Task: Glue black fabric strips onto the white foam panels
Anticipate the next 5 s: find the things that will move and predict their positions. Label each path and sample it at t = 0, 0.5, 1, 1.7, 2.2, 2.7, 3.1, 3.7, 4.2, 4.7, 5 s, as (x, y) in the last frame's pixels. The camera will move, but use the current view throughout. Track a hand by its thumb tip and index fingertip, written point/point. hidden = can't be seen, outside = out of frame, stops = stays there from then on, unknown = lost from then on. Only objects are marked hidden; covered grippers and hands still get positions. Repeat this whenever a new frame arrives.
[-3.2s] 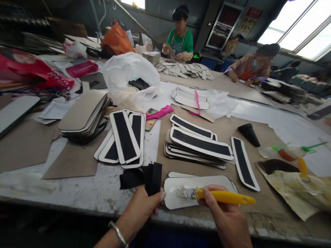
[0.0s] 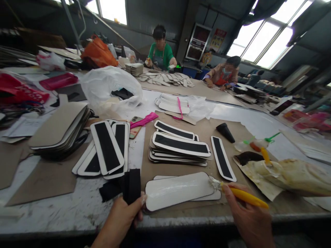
yellow-handled glue brush: (238, 193) (215, 190) (175, 199) (197, 196) (185, 203) (189, 211) (176, 185) (167, 179) (181, 185) (213, 184) (209, 181)
bunch of black fabric strips: (130, 187) (124, 194) (138, 207) (117, 212) (130, 199) (139, 198) (125, 190) (131, 183) (135, 180) (138, 181) (139, 182)
black fabric strip: hidden hidden (152, 198) (170, 240) (162, 228) (175, 230) (182, 208) (176, 200) (181, 193) (180, 191) (180, 190)
left hand: (149, 193)/(147, 199) (142, 194)/(145, 203) (164, 217)/(164, 224) (139, 210)/(144, 214) (159, 203)/(155, 209) (162, 204)/(154, 220) (145, 191)/(143, 193) (146, 189)/(144, 196) (150, 188)/(142, 205) (152, 189)/(142, 214) (153, 190)/(143, 214)
right hand: (228, 189)/(227, 185) (204, 186)/(198, 185) (157, 198)/(162, 203) (186, 187)/(186, 199) (171, 210)/(164, 219) (175, 215)/(175, 223) (164, 192)/(176, 198) (160, 184)/(165, 191) (183, 190)/(182, 193) (210, 186)/(210, 188) (209, 183)/(208, 185)

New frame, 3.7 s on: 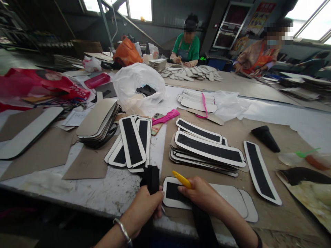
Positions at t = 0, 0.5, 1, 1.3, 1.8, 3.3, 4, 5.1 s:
yellow-handled glue brush: (188, 184) (204, 194) (245, 201) (240, 196) (243, 198) (238, 202) (207, 194) (252, 232)
bunch of black fabric strips: (152, 181) (155, 179) (158, 181) (159, 181) (161, 180) (97, 178) (161, 180) (160, 186)
white foam panel: (205, 196) (205, 196) (205, 196) (205, 196) (205, 196) (144, 152) (153, 150) (153, 150)
black fabric strip: (199, 210) (205, 204) (204, 201) (203, 200) (203, 198) (144, 152) (154, 150) (154, 150)
left hand: (166, 191)/(164, 198) (170, 190)/(162, 206) (172, 191)/(162, 216) (173, 192)/(162, 215) (176, 192)/(162, 211) (119, 174)/(114, 186) (177, 193)/(173, 200) (179, 197)/(174, 201)
right hand: (181, 188)/(185, 196) (206, 200)/(204, 202) (242, 202)/(240, 204) (240, 199)/(238, 200) (247, 200)/(242, 200) (242, 184)/(225, 190) (203, 186)/(197, 190) (240, 222)/(235, 211)

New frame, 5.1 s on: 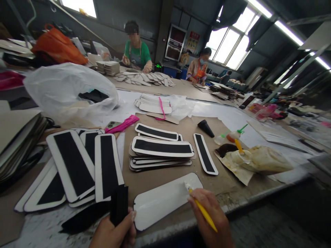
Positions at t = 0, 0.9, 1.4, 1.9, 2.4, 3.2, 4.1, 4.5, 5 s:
yellow-handled glue brush: (200, 206) (170, 208) (176, 205) (214, 194) (157, 239) (165, 218) (156, 215) (194, 194) (169, 193)
bunch of black fabric strips: (118, 205) (116, 206) (117, 205) (116, 205) (118, 205) (113, 237) (112, 235) (105, 225) (116, 205)
black fabric strip: hidden hidden hidden hidden hidden hidden (136, 215) (172, 224) (164, 215)
left hand: (140, 208)/(137, 215) (135, 207)/(134, 213) (135, 207)/(135, 213) (137, 207)/(134, 217) (139, 208)/(136, 214) (136, 232)/(143, 236) (138, 239)/(146, 238) (128, 223)/(131, 221) (135, 207)/(133, 219)
right hand: (192, 203)/(188, 196) (162, 204)/(161, 206) (169, 200)/(167, 202) (206, 192)/(205, 188) (154, 237)/(149, 238) (150, 218)/(150, 230) (134, 225)/(141, 226) (177, 198)/(177, 196) (162, 202)/(161, 207)

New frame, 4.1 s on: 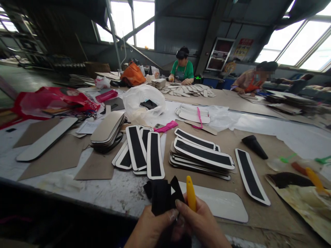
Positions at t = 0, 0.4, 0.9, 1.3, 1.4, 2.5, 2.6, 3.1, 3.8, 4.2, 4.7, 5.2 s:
yellow-handled glue brush: (192, 202) (232, 200) (203, 192) (193, 190) (194, 190) (195, 188) (194, 187) (191, 186) (238, 201) (234, 199) (231, 196) (237, 195)
bunch of black fabric strips: (161, 198) (154, 193) (160, 183) (162, 180) (163, 180) (165, 179) (165, 180) (165, 178) (164, 180) stops
black fabric strip: (177, 194) (204, 214) (198, 205) (200, 206) (201, 206) (209, 204) (208, 204) (208, 203) (206, 199) stops
left hand: (180, 208)/(183, 215) (170, 198)/(169, 201) (173, 191)/(172, 200) (173, 194)/(172, 195) (174, 195)/(173, 195) (176, 194)/(176, 197) (176, 194)/(176, 197) (177, 190)/(177, 196) (177, 192)/(173, 198) (180, 191)/(173, 202) (180, 192)/(173, 202) (180, 192)/(172, 205)
right hand: (176, 199)/(178, 206) (213, 195)/(212, 198) (197, 197)/(194, 202) (193, 199)/(196, 202) (194, 200)/(198, 202) (191, 197)/(198, 204) (190, 195)/(197, 202) (189, 194)/(192, 199) (233, 206)/(234, 211) (235, 202)/(233, 202) (233, 201)/(231, 199) (233, 199)/(236, 201)

